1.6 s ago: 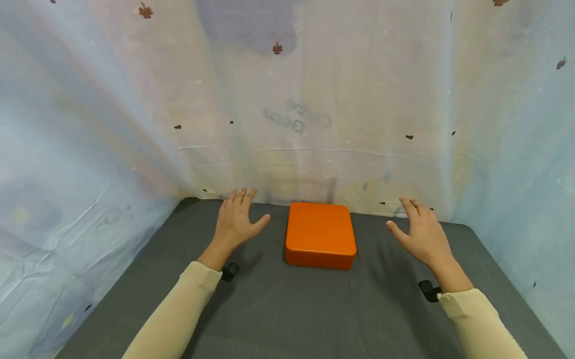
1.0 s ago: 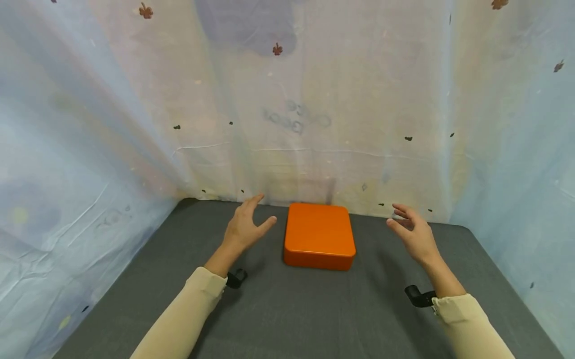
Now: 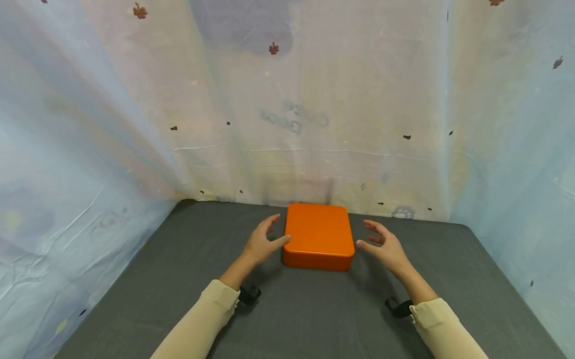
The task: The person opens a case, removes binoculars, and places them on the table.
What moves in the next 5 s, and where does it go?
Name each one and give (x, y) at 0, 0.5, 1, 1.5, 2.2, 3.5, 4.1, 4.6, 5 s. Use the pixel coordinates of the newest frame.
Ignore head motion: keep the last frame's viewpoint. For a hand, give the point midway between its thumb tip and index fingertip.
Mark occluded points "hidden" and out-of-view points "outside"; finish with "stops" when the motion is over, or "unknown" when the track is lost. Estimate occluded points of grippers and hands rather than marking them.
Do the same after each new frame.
left hand: (282, 226) (287, 236) (289, 240) stops
right hand: (358, 233) (347, 241) (341, 245) stops

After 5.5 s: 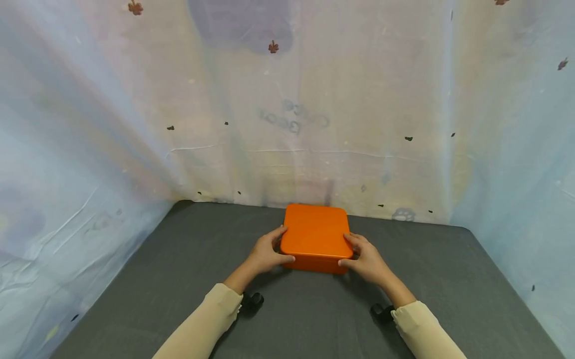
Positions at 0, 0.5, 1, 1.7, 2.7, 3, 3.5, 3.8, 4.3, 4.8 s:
orange square lid: (316, 231) (317, 230) (316, 230) (316, 230) (318, 228) (317, 229) (317, 227) (317, 224) (317, 220) (308, 216)
left hand: (287, 242) (287, 241) (288, 241) (288, 241) (288, 239) (288, 239) (288, 236) (286, 233) (284, 230) (275, 229)
right hand: (339, 248) (338, 248) (338, 247) (338, 247) (339, 245) (337, 245) (338, 243) (339, 240) (339, 236) (331, 231)

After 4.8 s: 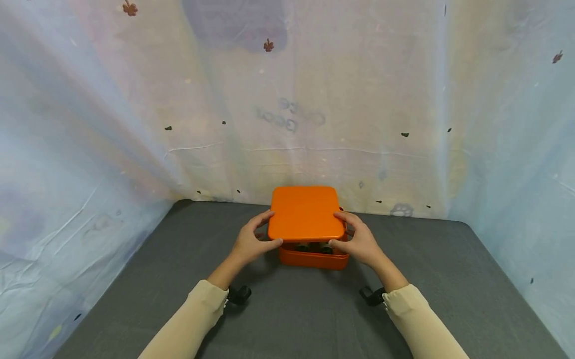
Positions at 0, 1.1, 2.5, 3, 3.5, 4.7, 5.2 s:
orange square lid: (305, 213) (279, 214) (245, 223) (238, 230) (235, 235) (232, 247) (233, 250)
left hand: (273, 227) (245, 229) (210, 240) (203, 247) (201, 253) (198, 261) (199, 263)
right hand: (328, 228) (301, 227) (265, 235) (259, 240) (255, 246) (251, 257) (251, 263)

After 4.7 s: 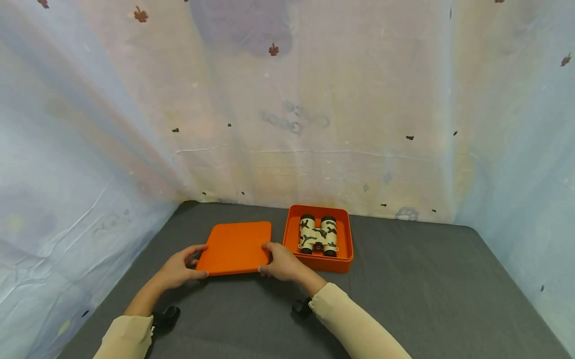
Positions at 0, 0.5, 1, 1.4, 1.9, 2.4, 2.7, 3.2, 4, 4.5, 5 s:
left hand: (203, 261) (203, 263) (204, 262) (203, 263) (203, 260) (225, 244) (240, 239) (261, 237) (276, 235) (284, 235) (284, 235)
right hand: (255, 257) (254, 264) (255, 267) (255, 267) (253, 267) (267, 270) (288, 260) (313, 241) (314, 232) (312, 235) (312, 238)

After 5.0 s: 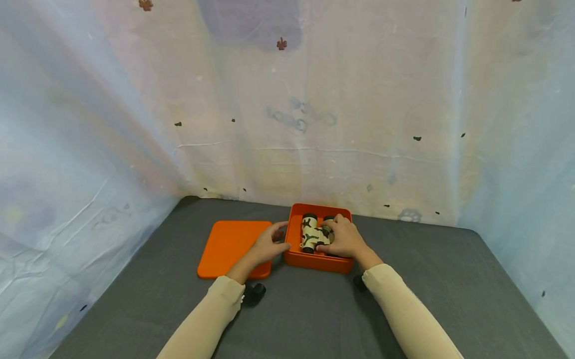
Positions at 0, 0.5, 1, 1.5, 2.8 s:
camouflage binoculars: (319, 233) (319, 233) (319, 233) (319, 232) (322, 221)
right hand: (315, 237) (315, 239) (315, 238) (315, 236) (318, 223)

